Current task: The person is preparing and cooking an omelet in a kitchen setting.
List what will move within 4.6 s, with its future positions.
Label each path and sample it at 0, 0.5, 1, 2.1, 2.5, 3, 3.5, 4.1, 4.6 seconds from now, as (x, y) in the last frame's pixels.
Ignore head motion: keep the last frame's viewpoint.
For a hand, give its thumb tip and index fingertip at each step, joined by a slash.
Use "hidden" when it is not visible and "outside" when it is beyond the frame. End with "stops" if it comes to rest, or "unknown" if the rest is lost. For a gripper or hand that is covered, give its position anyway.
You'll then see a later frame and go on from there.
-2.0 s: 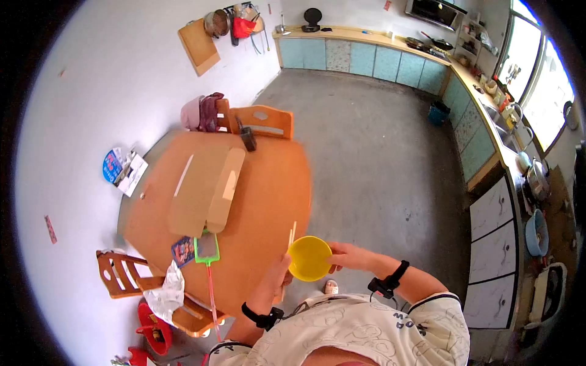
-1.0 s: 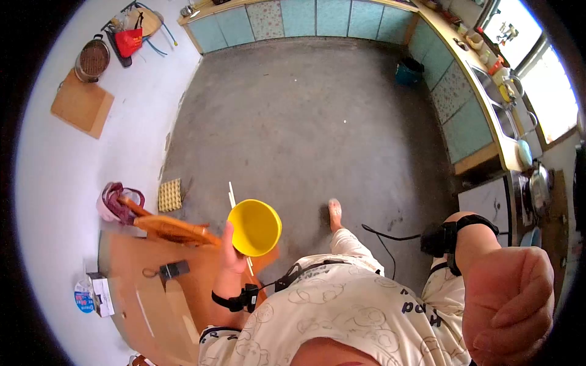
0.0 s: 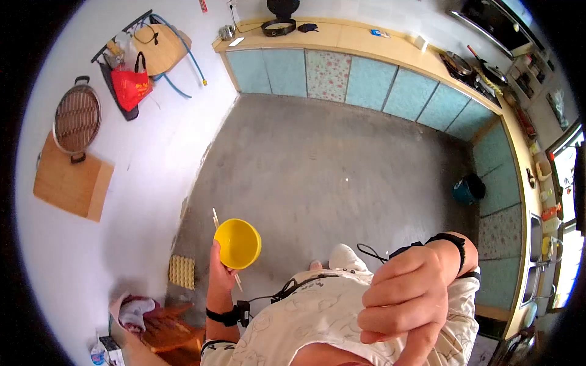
yellow plastic bowl: (237, 243) (225, 125) (217, 75) (207, 66) (217, 79) (231, 83) (235, 67) (252, 68) (312, 102)
pair of pale chopsticks: (217, 225) (209, 115) (205, 72) (194, 67) (202, 80) (215, 84) (221, 68) (243, 73) (324, 107)
left hand: (216, 238)/(230, 240) (210, 122)/(221, 125) (206, 74)/(212, 76) (203, 63)/(203, 70) (213, 76)/(213, 83) (224, 79)/(224, 88) (230, 64)/(230, 72) (249, 69)/(251, 72) (323, 104)/(318, 105)
right hand: (377, 352)/(374, 359) (279, 90)/(267, 89) (252, 37)/(256, 37) (215, 33)/(215, 36) (241, 35)/(242, 38) (229, 35)/(229, 39) (234, 33)/(233, 37) (228, 45)/(228, 48) (231, 85)/(231, 87)

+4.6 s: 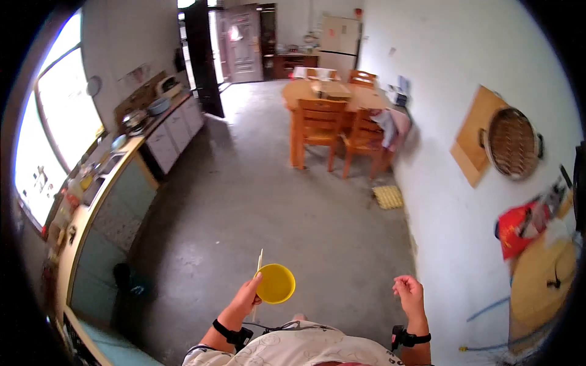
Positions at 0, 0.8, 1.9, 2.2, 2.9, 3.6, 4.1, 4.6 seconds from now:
yellow plastic bowl: (275, 284) (160, 231) (164, 126) (167, 114) (180, 91) (169, 91) (177, 87) (184, 86)
pair of pale chopsticks: (258, 269) (147, 229) (159, 124) (162, 113) (176, 90) (163, 92) (171, 88) (180, 88)
left hand: (259, 271)/(267, 282) (148, 231)/(157, 231) (158, 125)/(162, 126) (161, 113)/(165, 114) (174, 90)/(179, 92) (163, 91)/(166, 93) (174, 85)/(174, 89) (182, 85)/(181, 89)
right hand: (399, 281)/(396, 281) (222, 158)/(223, 161) (201, 102)/(202, 103) (196, 94)/(197, 95) (208, 78)/(208, 79) (171, 83)/(171, 85) (159, 102)/(159, 104) (166, 88)/(165, 90)

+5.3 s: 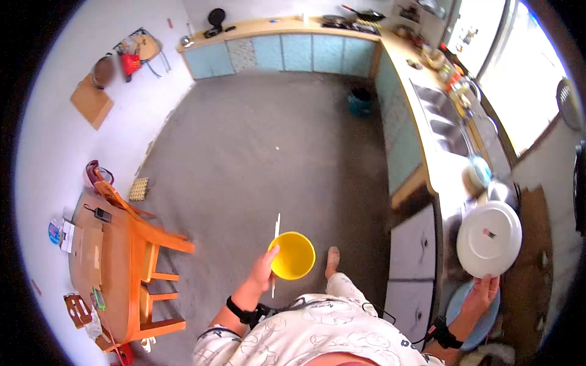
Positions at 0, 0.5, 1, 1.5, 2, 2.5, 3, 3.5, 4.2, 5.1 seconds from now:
yellow plastic bowl: (292, 255) (216, 179) (201, 92) (193, 67) (187, 50) (191, 42) (191, 35) (195, 31) (192, 35) (190, 36)
pair of pale chopsticks: (277, 236) (198, 169) (192, 88) (186, 65) (182, 48) (187, 41) (191, 33) (196, 28) (191, 34) (190, 35)
white floral plate: (489, 240) (296, 77) (250, 47) (230, 34) (217, 27) (219, 24) (222, 29) (221, 27) (209, 19) (209, 19)
left hand: (276, 241)/(286, 247) (203, 177)/(212, 178) (192, 92)/(199, 91) (186, 67)/(191, 67) (182, 48)/(186, 50) (187, 41)/(189, 43) (189, 33)/(192, 35) (194, 29)/(196, 30) (189, 34)/(192, 35) (188, 34)/(191, 36)
right hand: (490, 272)/(491, 264) (316, 93)/(316, 94) (266, 54)/(268, 55) (241, 38)/(242, 39) (226, 30)/(227, 30) (224, 29)/(225, 30) (224, 36)/(224, 35) (218, 35)/(221, 32) (209, 26)/(210, 25) (206, 29)/(204, 29)

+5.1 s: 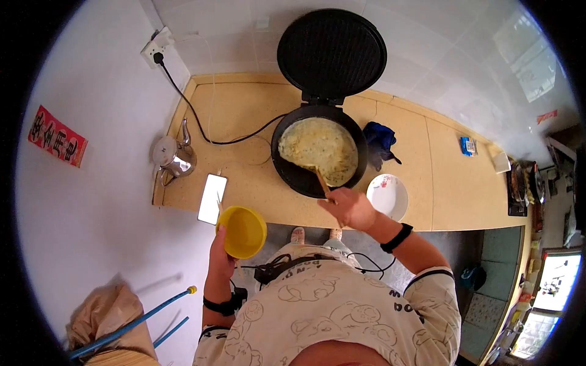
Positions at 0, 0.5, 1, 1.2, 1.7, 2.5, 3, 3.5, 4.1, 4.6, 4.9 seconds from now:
yellow plastic bowl: (242, 232) (240, 233) (249, 224) (249, 225) (237, 235) (236, 229) (232, 234) (238, 231) (245, 229) (270, 221) (285, 223)
pair of pale chopsticks: (220, 205) (219, 205) (230, 198) (228, 196) (216, 208) (215, 203) (209, 207) (216, 203) (226, 201) (259, 185) (280, 187)
pair of brown wooden chopsticks: (327, 191) (361, 132) (355, 178) (359, 172) (307, 150) (346, 136) (343, 137) (331, 148) (357, 154) (421, 202) (410, 220)
omelet: (318, 149) (324, 138) (327, 136) (328, 135) (309, 123) (301, 127) (293, 144) (291, 143) (309, 147) (393, 179) (392, 199)
left hand: (220, 222)/(233, 216) (218, 223)/(230, 218) (229, 213)/(242, 209) (227, 212)/(241, 208) (216, 225)/(228, 217) (215, 220)/(228, 213) (210, 225)/(223, 217) (217, 220)/(230, 214) (226, 217)/(240, 213) (253, 205)/(269, 206) (272, 205)/(286, 209)
right hand: (335, 209)/(323, 200) (362, 131)/(362, 125) (360, 188)/(359, 179) (362, 181)/(361, 171) (308, 159)/(303, 152) (358, 130)/(355, 131) (362, 126)/(358, 127) (341, 139)/(337, 138) (374, 147)/(371, 143) (441, 209)/(439, 203) (427, 225)/(426, 221)

